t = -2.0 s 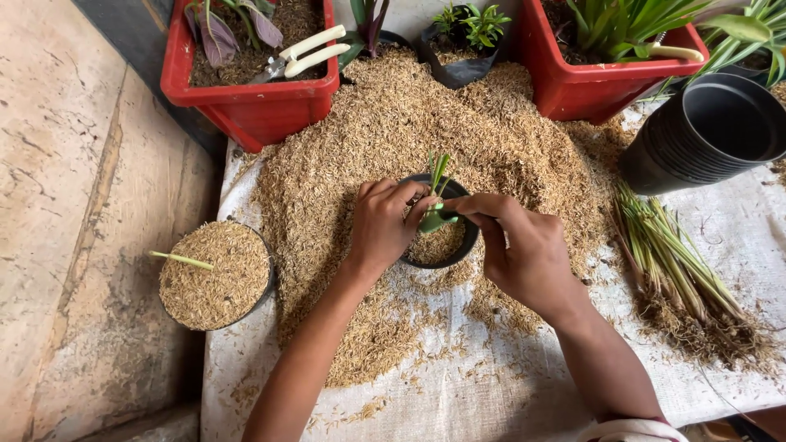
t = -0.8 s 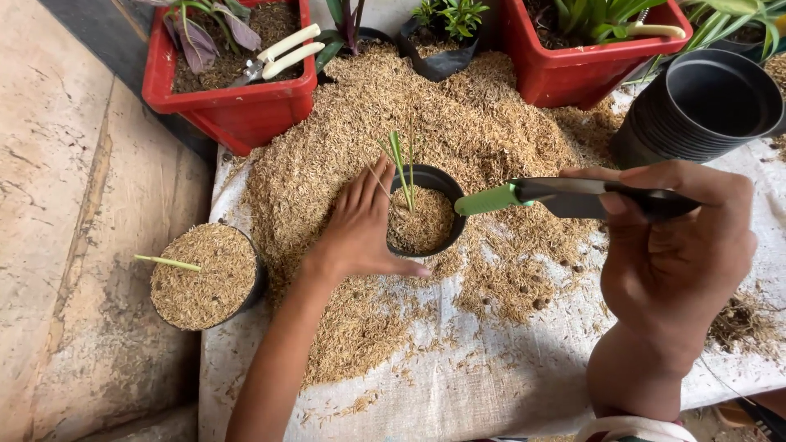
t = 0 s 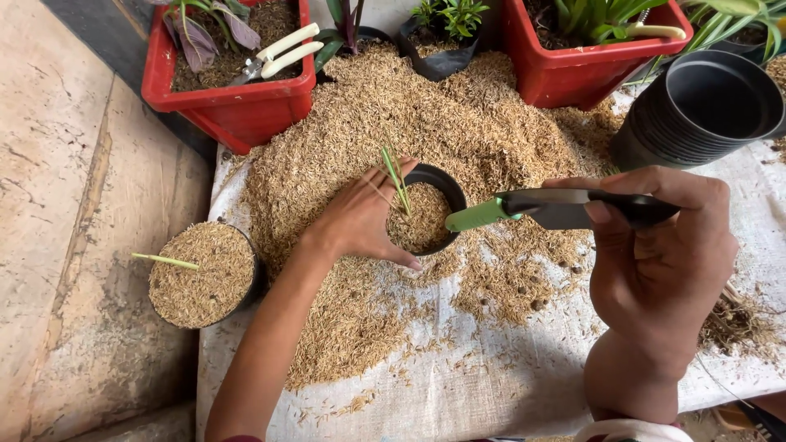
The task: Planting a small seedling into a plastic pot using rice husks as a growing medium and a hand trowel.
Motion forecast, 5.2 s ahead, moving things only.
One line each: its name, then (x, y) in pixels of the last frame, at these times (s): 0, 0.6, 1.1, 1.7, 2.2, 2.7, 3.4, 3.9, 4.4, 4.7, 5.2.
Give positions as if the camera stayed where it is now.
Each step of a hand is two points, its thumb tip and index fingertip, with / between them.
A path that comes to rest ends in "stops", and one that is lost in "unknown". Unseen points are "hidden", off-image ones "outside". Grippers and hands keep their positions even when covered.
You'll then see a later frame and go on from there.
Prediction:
hand trowel with green handle and black blade: (547, 207) (548, 212) (497, 222) (428, 205) (408, 219) (435, 205) (437, 188) (429, 181) (432, 202) (427, 202) (423, 212)
small green seedling with thin leaves: (398, 184) (391, 199) (404, 185) (389, 176) (390, 174) (397, 174) stops
left hand: (421, 273)/(410, 159) (412, 246)/(406, 184) (415, 195)/(407, 178) (401, 194)/(395, 190) (404, 190)/(397, 183) (408, 190)/(403, 186) (407, 188)/(402, 183) (406, 189)/(403, 183) (405, 188)/(403, 183) (404, 189)/(402, 184) (405, 192)/(401, 191)
right hand: (594, 193)/(628, 191) (597, 194)/(630, 196) (527, 208)/(526, 197) (448, 198)/(432, 188) (434, 220)/(406, 212) (452, 202)/(426, 185) (458, 183)/(439, 169) (442, 177)/(425, 166) (457, 198)/(431, 190) (452, 194)/(432, 186) (447, 208)/(425, 194)

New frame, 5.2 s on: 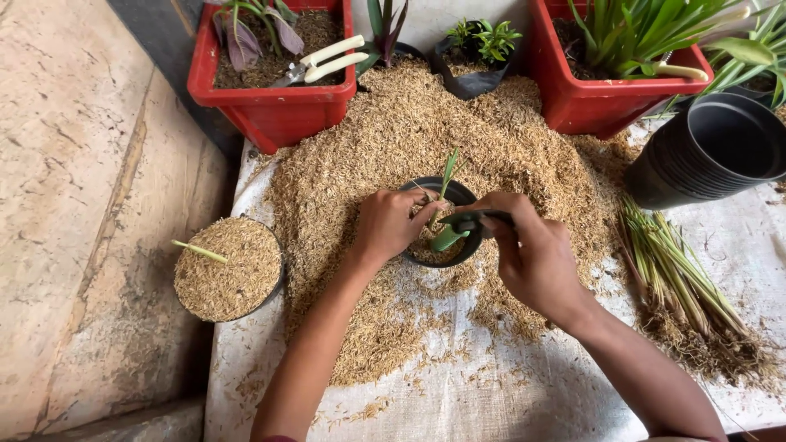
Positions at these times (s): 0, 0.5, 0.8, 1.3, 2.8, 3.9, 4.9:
hand trowel with green handle and black blade: (467, 223) (442, 219) (443, 223) (463, 226) (483, 213) (457, 240) (468, 232)
right hand: (489, 222)/(473, 206) (465, 224)/(448, 210) (469, 224)/(449, 211) (486, 219)/(471, 211) (513, 209)/(503, 200) (488, 242)/(473, 241) (504, 238)/(492, 236)

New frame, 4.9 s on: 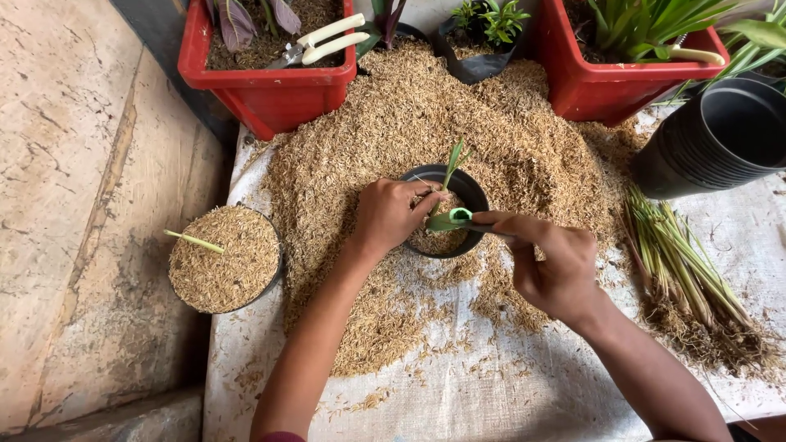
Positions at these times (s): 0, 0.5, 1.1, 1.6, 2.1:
hand trowel with green handle and black blade: (474, 221) (495, 206) (499, 194) (489, 174) (565, 124)
left hand: (442, 193)/(437, 189) (440, 192)/(435, 188) (441, 195)/(442, 177) (480, 275)/(417, 168) (446, 271)/(433, 166)
right hand: (511, 228)/(499, 225) (529, 212)/(512, 203) (516, 189)/(507, 183) (470, 221)/(483, 190) (568, 174)/(579, 141)

